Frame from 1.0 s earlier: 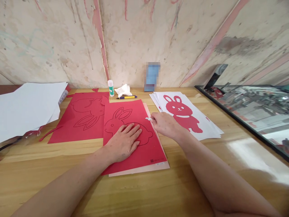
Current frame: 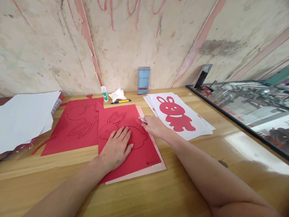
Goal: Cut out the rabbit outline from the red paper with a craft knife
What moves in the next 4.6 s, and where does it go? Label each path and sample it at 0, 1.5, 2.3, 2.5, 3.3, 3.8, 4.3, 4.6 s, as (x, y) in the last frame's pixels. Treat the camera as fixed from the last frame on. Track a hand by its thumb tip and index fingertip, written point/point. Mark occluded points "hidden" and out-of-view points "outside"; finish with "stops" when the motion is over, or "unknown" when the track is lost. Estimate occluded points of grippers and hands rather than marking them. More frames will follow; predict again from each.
red paper sheet with rabbit outline: (126, 141) (122, 147) stops
slim metal craft knife: (144, 121) (151, 129) (151, 129) (152, 129) (154, 129) (156, 130) stops
left hand: (132, 144)/(132, 131) (136, 147)/(135, 134) (136, 147)/(136, 133) stops
right hand: (143, 124)/(144, 124) (139, 126)/(139, 129) (140, 129)/(138, 130) (140, 129)/(139, 130) (142, 129)/(141, 130) (145, 130)/(142, 131) stops

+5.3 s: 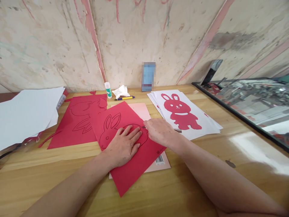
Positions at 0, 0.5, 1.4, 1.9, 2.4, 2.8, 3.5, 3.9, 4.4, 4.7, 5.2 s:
slim metal craft knife: (162, 129) (163, 129) (149, 129) (149, 128) (148, 128) (149, 129) (147, 128) stops

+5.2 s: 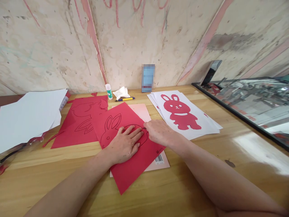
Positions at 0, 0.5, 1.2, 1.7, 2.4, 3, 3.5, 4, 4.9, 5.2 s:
slim metal craft knife: (146, 128) (161, 127) (161, 125) (162, 124) (159, 120) (160, 121) (161, 121) (161, 121) (162, 120) (163, 121)
right hand: (150, 130)/(148, 132) (152, 129)/(149, 132) (153, 128)/(148, 130) (154, 128)/(148, 130) (150, 127)/(148, 128) (152, 127)/(146, 128) stops

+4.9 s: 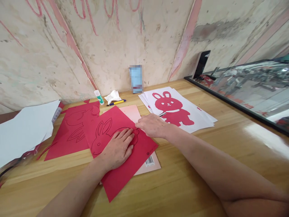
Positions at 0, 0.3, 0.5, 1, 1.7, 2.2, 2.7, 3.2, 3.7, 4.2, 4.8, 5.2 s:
slim metal craft knife: (151, 120) (152, 121) (153, 122) (152, 123) (153, 122) (153, 122) (144, 128) (142, 130) (148, 119) (146, 122) stops
left hand: (132, 145)/(136, 136) (132, 145)/(136, 135) (132, 145)/(136, 135) (132, 146)/(138, 137) (132, 147)/(138, 137) (131, 146)/(135, 135) (117, 138)/(117, 129) (112, 138)/(110, 139) (120, 138)/(120, 134) (130, 144)/(131, 131) stops
right hand: (144, 128)/(141, 130) (144, 128)/(142, 130) (145, 128)/(142, 130) (144, 128)/(139, 130) (145, 128)/(141, 130) (142, 126)/(142, 128) (143, 138)/(142, 128) (146, 134)/(143, 131) (139, 121)/(137, 117) (135, 121)/(136, 123) (136, 123)/(135, 125) (135, 124)/(134, 126)

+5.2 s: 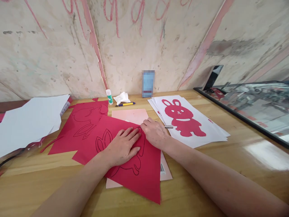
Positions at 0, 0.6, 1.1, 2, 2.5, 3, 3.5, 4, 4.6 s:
slim metal craft knife: (157, 127) (157, 127) (158, 127) (158, 127) (157, 127) (157, 127) (158, 128) (159, 129) (148, 125)
right hand: (145, 128)/(143, 130) (145, 128)/(143, 129) (147, 128)/(144, 129) (147, 128)/(144, 129) (147, 128)/(143, 129) (145, 127)/(143, 129) (146, 127)/(143, 129) (147, 128)/(144, 130) (145, 129)/(147, 124)

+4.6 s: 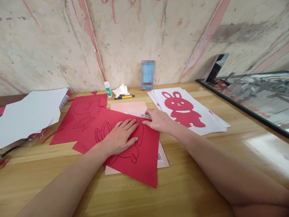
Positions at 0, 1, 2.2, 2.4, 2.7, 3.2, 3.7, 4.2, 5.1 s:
red paper sheet with rabbit outline: (123, 142) (131, 164) (129, 164) stops
slim metal craft knife: (147, 117) (155, 115) (145, 119) (144, 119) (144, 120) (144, 119) (144, 120) (145, 120) (146, 122)
left hand: (138, 138)/(140, 124) (125, 129)/(127, 121) (127, 141)/(127, 134) stops
right hand: (144, 120)/(146, 116) (149, 117)/(141, 119) (134, 122)/(130, 123) (133, 124)/(129, 124) (134, 124)/(131, 125) (134, 125)/(131, 126) (134, 125)/(131, 127) stops

